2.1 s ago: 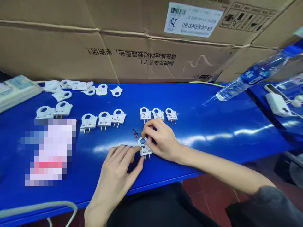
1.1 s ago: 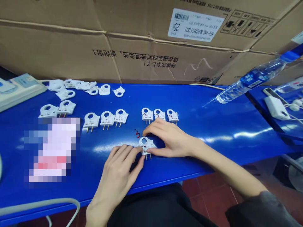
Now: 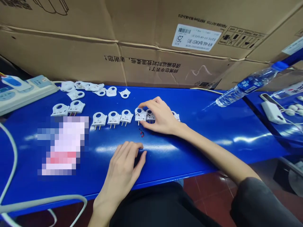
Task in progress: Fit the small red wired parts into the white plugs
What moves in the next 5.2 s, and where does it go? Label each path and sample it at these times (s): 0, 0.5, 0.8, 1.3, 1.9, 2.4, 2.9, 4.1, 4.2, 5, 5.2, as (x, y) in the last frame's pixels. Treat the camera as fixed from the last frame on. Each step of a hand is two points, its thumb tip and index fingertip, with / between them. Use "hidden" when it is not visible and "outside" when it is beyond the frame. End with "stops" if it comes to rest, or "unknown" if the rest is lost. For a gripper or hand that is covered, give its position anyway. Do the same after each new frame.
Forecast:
white two-pin plug: (126, 116) (126, 116) (126, 116) (126, 118) (132, 135) (144, 142) (146, 141) (145, 142) (145, 142) (145, 140) (141, 141)
small red wired part: hidden hidden (152, 133) (150, 135) (150, 131) (148, 133) (146, 134) (145, 141) (145, 141) (144, 142) (139, 142)
left hand: (143, 151)/(144, 150) (136, 148)/(138, 145) (128, 140)/(128, 126) (131, 139)/(133, 126) (136, 147)/(137, 138) (144, 156)/(148, 149) (141, 150)/(144, 144) (142, 150)/(142, 143) (142, 150)/(142, 143) (144, 153)/(150, 146) (142, 152)/(143, 150)
right hand: (142, 122)/(139, 109) (146, 120)/(141, 112) (157, 131)/(152, 128) (152, 136)/(150, 135) (152, 134)/(148, 131) (153, 133)/(148, 132) (152, 135)/(147, 133) (146, 141)/(143, 141) (146, 141)/(143, 142) (153, 132)/(145, 130) (152, 133)/(145, 131)

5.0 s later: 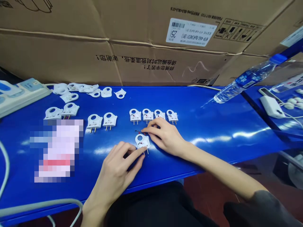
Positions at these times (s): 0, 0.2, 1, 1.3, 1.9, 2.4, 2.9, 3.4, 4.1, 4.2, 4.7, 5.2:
white two-pin plug: (142, 141) (138, 142) (126, 134) (124, 132) (122, 121) (123, 116) stops
white two-pin plug: (110, 119) (110, 119) (110, 119) (110, 119) (110, 119) (110, 119) (109, 121) (121, 136) (143, 144) (143, 145) (143, 145) (137, 140)
small red wired part: (140, 143) (135, 143) (123, 135) (121, 133) (120, 121) (121, 116) stops
small red wired part: hidden hidden hidden hidden hidden hidden hidden (143, 135) (141, 142) (141, 142) (140, 143) (134, 142)
left hand: (140, 155)/(147, 147) (139, 153)/(139, 152) (127, 146)/(128, 140) (129, 146)/(130, 137) (133, 143)/(126, 126) (134, 143)/(127, 125) (122, 140)/(112, 123) (122, 145)/(124, 138) (137, 154)/(142, 151) (137, 154)/(142, 151) (137, 155)/(142, 151) (134, 151)/(141, 146)
right hand: (150, 133)/(142, 131) (149, 134)/(142, 131) (149, 136)/(143, 134) (147, 136)/(144, 136) (148, 136)/(141, 133) (149, 138)/(140, 138) (147, 138)/(141, 136) (147, 136)/(143, 134) (145, 142)/(140, 141) (145, 143)/(140, 142) (145, 142)/(138, 143) (149, 135)/(141, 131)

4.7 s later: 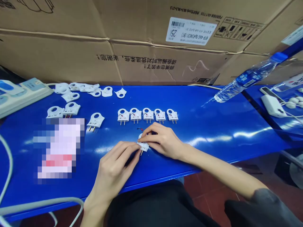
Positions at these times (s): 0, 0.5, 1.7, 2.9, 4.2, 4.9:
white two-pin plug: (143, 143) (137, 139) (108, 130) (108, 117) stops
white two-pin plug: (96, 120) (96, 120) (96, 120) (96, 120) (138, 137) (144, 144)
small red wired part: (140, 141) (134, 140) (106, 131) (106, 117) stops
small red wired part: (140, 129) (140, 129) hidden hidden (142, 136) (140, 139)
left hand: (137, 153)/(142, 149) (134, 149)/(141, 145) (118, 141)/(116, 131) (124, 138)/(116, 123) (134, 150)/(143, 146) (137, 152)/(145, 149)
right hand: (145, 140)/(138, 141) (149, 134)/(141, 130) (146, 136)/(143, 135) (144, 140)/(141, 139) (146, 136)/(143, 136) (145, 138)/(139, 137)

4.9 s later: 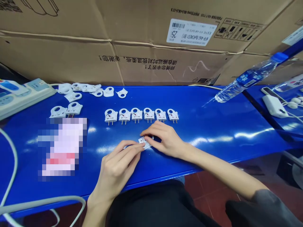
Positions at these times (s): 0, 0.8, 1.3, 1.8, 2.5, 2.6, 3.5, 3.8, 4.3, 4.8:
white two-pin plug: (145, 143) (145, 142) (130, 138) (101, 132) (100, 131) (100, 132) (96, 121) stops
small red wired part: (142, 138) (143, 137) (128, 139) hidden hidden hidden (94, 121) (95, 119) stops
left hand: (138, 151)/(146, 148) (139, 151)/(147, 147) (131, 148)/(135, 143) (105, 142)/(109, 133) (108, 141)/(107, 133) (108, 141)/(105, 133) (116, 138)/(103, 123) (117, 135)/(103, 121) (126, 144)/(120, 128) (137, 154)/(136, 135)
right hand: (146, 138)/(140, 136) (145, 138)/(143, 137) (147, 134)/(144, 133) (149, 133)/(145, 133) (149, 134)/(145, 134) (148, 134)/(145, 134) (147, 136)/(144, 135) (146, 139)/(142, 136) (142, 154)/(141, 137) (142, 152)/(141, 132)

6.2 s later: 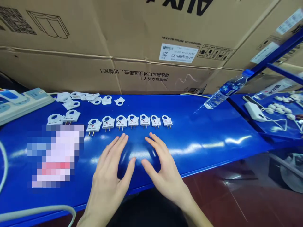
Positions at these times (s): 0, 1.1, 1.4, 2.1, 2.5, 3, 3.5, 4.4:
small red wired part: (165, 120) (164, 120) (164, 119) (147, 140) stops
small red wired part: (154, 120) (154, 120) (154, 120) (153, 120) (145, 131) (144, 138) stops
small red wired part: (143, 120) (143, 120) (143, 120) (143, 120) (143, 120) (142, 119) (140, 117) (144, 138)
left hand: (134, 158)/(129, 136) (132, 162)/(133, 142) stops
right hand: (144, 160)/(145, 138) (166, 118)/(164, 120) (166, 118)/(164, 120) (155, 119)/(153, 120) (148, 127)/(146, 129) (143, 118)/(142, 120) (141, 117)/(141, 118) (130, 117)/(129, 118)

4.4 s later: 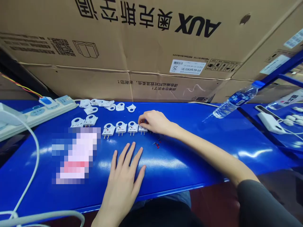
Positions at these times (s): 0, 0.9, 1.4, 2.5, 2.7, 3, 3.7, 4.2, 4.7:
small red wired part: (140, 124) (151, 143) stops
small red wired part: (131, 127) (132, 125) (131, 124) hidden hidden hidden hidden hidden (159, 139)
small red wired part: (119, 127) (119, 127) (119, 127) (117, 126) (119, 124) (143, 137) hidden hidden (146, 140)
small red wired part: (107, 129) (107, 129) (107, 129) (107, 129) (107, 129) (107, 129) (103, 127) (122, 125) (165, 135)
right hand: (142, 123)/(140, 124) (136, 123)/(133, 124) (134, 122)/(132, 123) (121, 123)/(119, 126) (122, 120)/(120, 123) (142, 131)/(140, 134) (108, 126)/(106, 127) (127, 123)/(124, 127) (165, 145)/(164, 137)

